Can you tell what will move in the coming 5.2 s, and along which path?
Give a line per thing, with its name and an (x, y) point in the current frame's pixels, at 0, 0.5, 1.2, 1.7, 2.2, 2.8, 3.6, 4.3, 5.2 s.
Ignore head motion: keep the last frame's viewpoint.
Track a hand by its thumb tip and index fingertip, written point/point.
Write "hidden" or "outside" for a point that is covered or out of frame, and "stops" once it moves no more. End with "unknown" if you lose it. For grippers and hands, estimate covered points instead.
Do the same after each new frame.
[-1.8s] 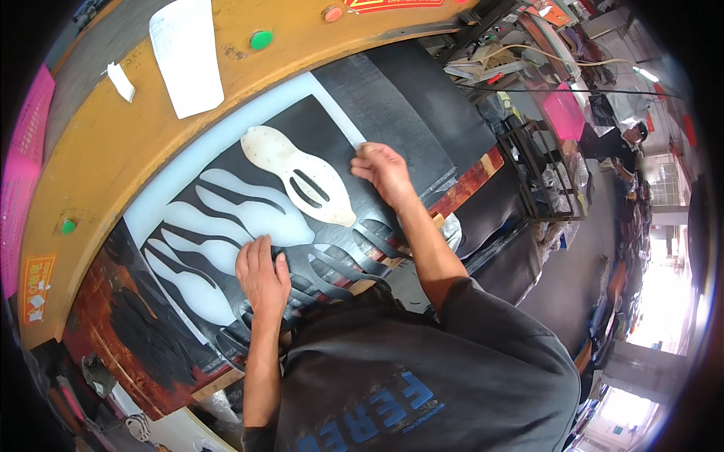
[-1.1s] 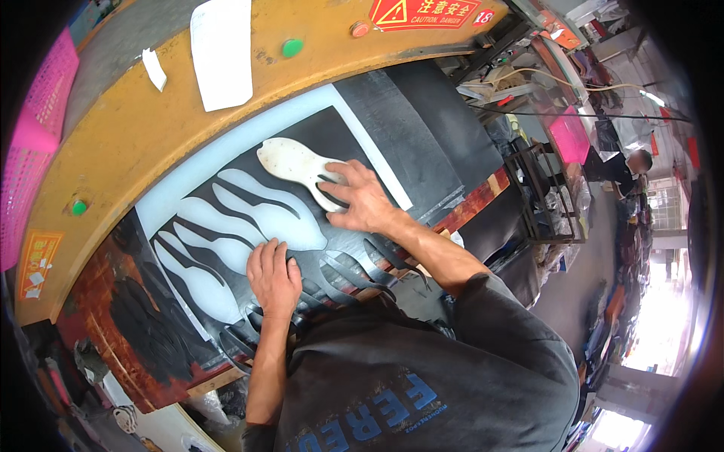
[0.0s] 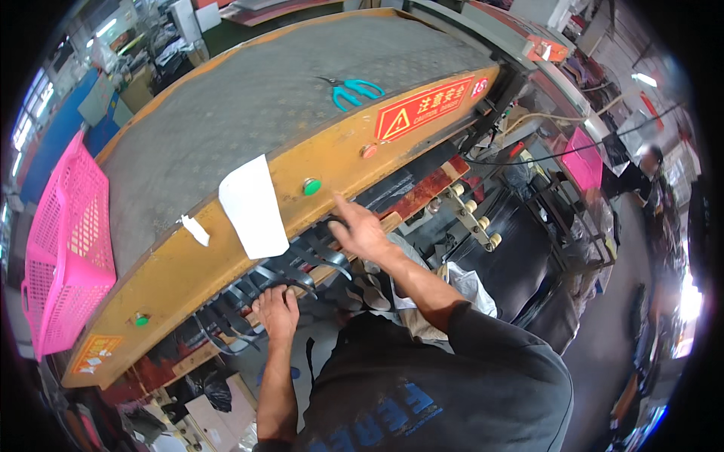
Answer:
cream sole-shaped cutting die: hidden hidden (336, 268) (375, 271) (481, 243) (507, 288) (438, 239) stops
black rubber sheet with cut-outs: (277, 269) (285, 271) (316, 322) (327, 322) (327, 322) (327, 322) (327, 322) (327, 311) (322, 312)
black sole-shaped rubber piece: hidden hidden hidden (387, 308) (369, 278) (350, 289) (360, 288) (175, 234) (145, 410)
worn red sliding press table: (300, 258) (316, 268) (351, 291) stops
left hand: (291, 292)/(285, 289) (294, 295)/(288, 294) (392, 316)/(381, 324) (397, 326)/(383, 323) (360, 312)/(354, 308) (345, 309)/(340, 311) (358, 314)/(351, 309) (152, 253)/(169, 262) (145, 437)/(132, 420)
right hand: (333, 229)/(335, 195) (352, 244)/(358, 241) (358, 302)/(347, 272) (389, 256)/(363, 273) (498, 241)/(479, 234) (527, 286)/(504, 282) (427, 278)/(438, 251) (368, 297)/(365, 276) (372, 280)/(370, 263)

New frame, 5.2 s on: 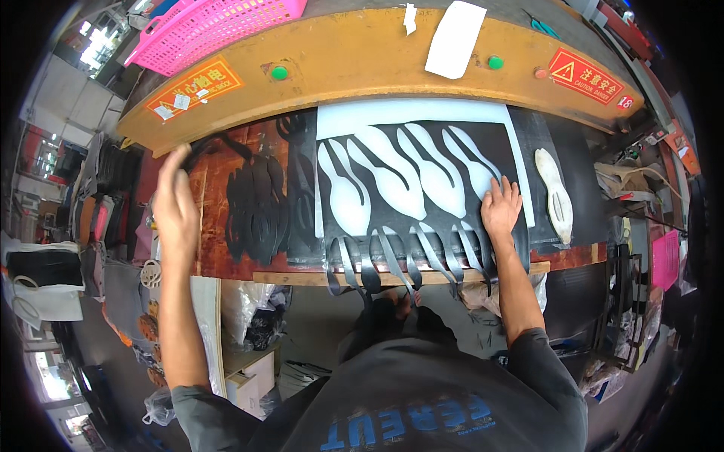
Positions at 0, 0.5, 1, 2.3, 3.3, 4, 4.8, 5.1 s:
black rubber sheet with cut-outs: (419, 209) (419, 209) (419, 209) (419, 209) (419, 209) (401, 201) (421, 192) (489, 280)
pile of black rubber sole pieces: (257, 209) (256, 199) (238, 197) (242, 197) hidden (250, 204) hidden hidden
left hand: (184, 171)/(187, 149) (281, 248)/(275, 221) (277, 224)/(269, 210) (241, 198)/(234, 195) (281, 139)/(273, 141) (304, 249)/(293, 238) (350, 147)/(352, 161) (476, 198)/(471, 214)
right hand: (489, 194)/(494, 180) (492, 196)/(497, 181) (498, 199)/(501, 185) (499, 200)/(503, 187) (480, 197)/(486, 186) (486, 199)/(492, 186) (504, 215)/(498, 221) (539, 383)/(540, 368)

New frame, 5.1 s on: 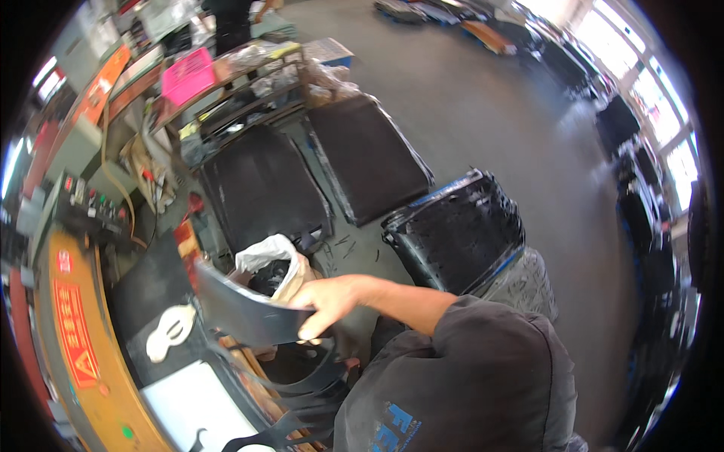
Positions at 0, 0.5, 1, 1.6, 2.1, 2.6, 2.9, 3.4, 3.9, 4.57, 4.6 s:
black rubber sheet with cut-outs: (271, 356) (354, 271) (388, 260) (453, 231) stops
handful of black rubber scraps: (343, 246) (343, 246) (343, 246) (343, 246) (343, 246) (344, 249) (345, 250) (331, 262) (331, 274) (333, 266) (333, 262)
left hand: outside (222, 275)/(229, 276) (375, 164)/(368, 174) (481, 151)/(475, 145) (330, 255)/(326, 262) (341, 250)/(342, 243) (347, 262)/(346, 258) (335, 274)/(332, 275) (331, 290)/(337, 291) (332, 278)/(336, 274) (332, 275)/(336, 271)
right hand: (305, 339)/(294, 336) (437, 257)/(426, 250) (470, 290)/(468, 290) (535, 275)/(538, 281) (415, 276)/(412, 279) (374, 265)/(379, 265) (351, 258)/(353, 258) (338, 267)/(339, 268) (326, 269)/(321, 263) (333, 272)/(333, 273) (332, 270)/(333, 270)

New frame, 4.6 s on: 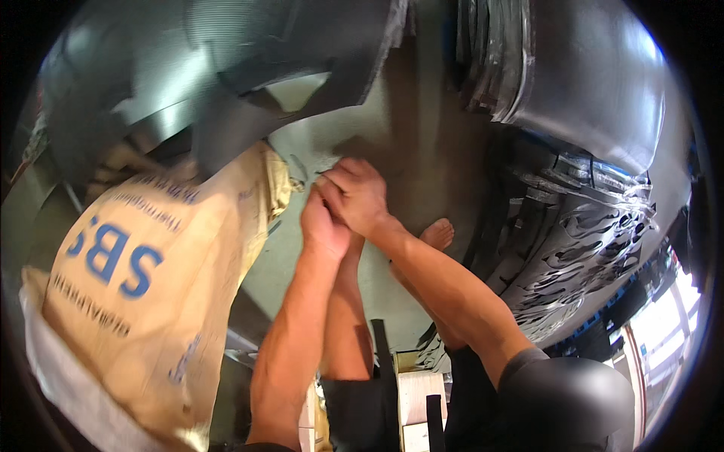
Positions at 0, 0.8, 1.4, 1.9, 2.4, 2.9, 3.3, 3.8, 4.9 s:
handful of black rubber scraps: hidden hidden (281, 227) (278, 221) (292, 220) (307, 207) (303, 199) (309, 208) (316, 235)
left hand: (315, 184)/(329, 180) outside (283, 230)/(277, 228) (288, 218)/(271, 213) (297, 229)/(275, 219) (304, 224)/(297, 203) (300, 209)/(282, 187) (293, 212)/(286, 184) (310, 228)/(327, 226)
right hand: (321, 186)/(323, 182) (246, 413)/(231, 405) (301, 177)/(295, 163) (273, 141)/(267, 128) (382, 77)/(396, 59) (323, 222)/(311, 203) (416, 161)/(431, 136) (347, 206)/(348, 188) (319, 240)/(318, 234)

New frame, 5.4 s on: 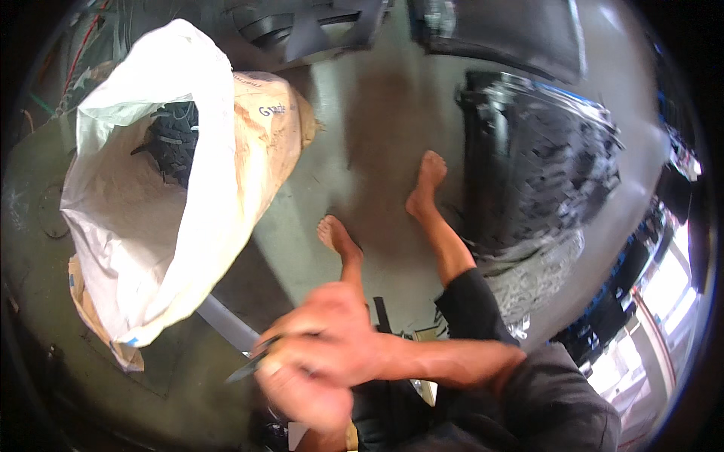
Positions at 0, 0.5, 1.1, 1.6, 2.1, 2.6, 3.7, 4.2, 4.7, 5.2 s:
handful of black rubber scraps: hidden hidden hidden (242, 175) (242, 175) (242, 175) (284, 203) (284, 180) (96, 218) hidden
left hand: (273, 354)/(291, 335) (236, 346)/(228, 322) (334, 212)/(328, 208) (262, 204)/(254, 196) (252, 172)/(234, 158) (226, 175)/(211, 171) (299, 222)/(264, 211) (282, 191)/(279, 188) (155, 320)/(141, 329) (219, 282)/(207, 277)
right hand: (289, 354)/(288, 343) (285, 294)/(276, 281) (362, 150)/(356, 142) (276, 185)/(264, 180) (269, 194)/(259, 175) (297, 176)/(289, 158) (297, 212)/(276, 192) (294, 185)/(291, 181) (205, 304)/(192, 310) unknown

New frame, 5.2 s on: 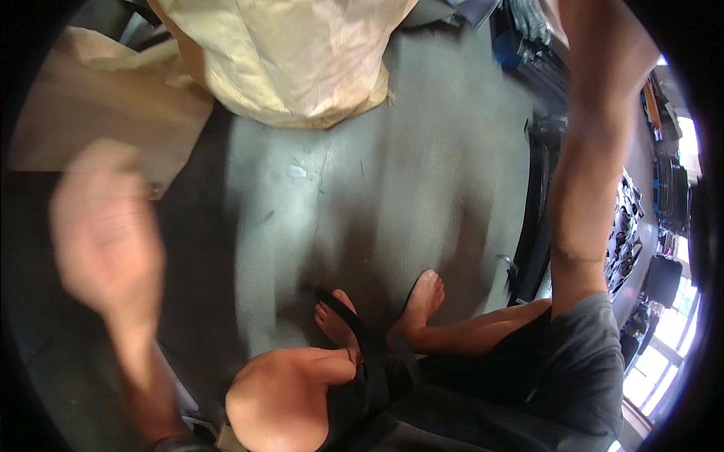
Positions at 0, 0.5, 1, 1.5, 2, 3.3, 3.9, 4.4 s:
small bunch of thin rubber slivers: hidden hidden hidden (238, 301) (212, 341) (217, 287) (278, 223) (292, 229)
left hand: (134, 191)/(121, 159) (276, 258)/(271, 254) (307, 298)/(304, 293) (242, 304)/(239, 302) (209, 339)/(212, 345) (219, 283)/(213, 287) (275, 224)/(280, 211) (286, 202)/(287, 219)

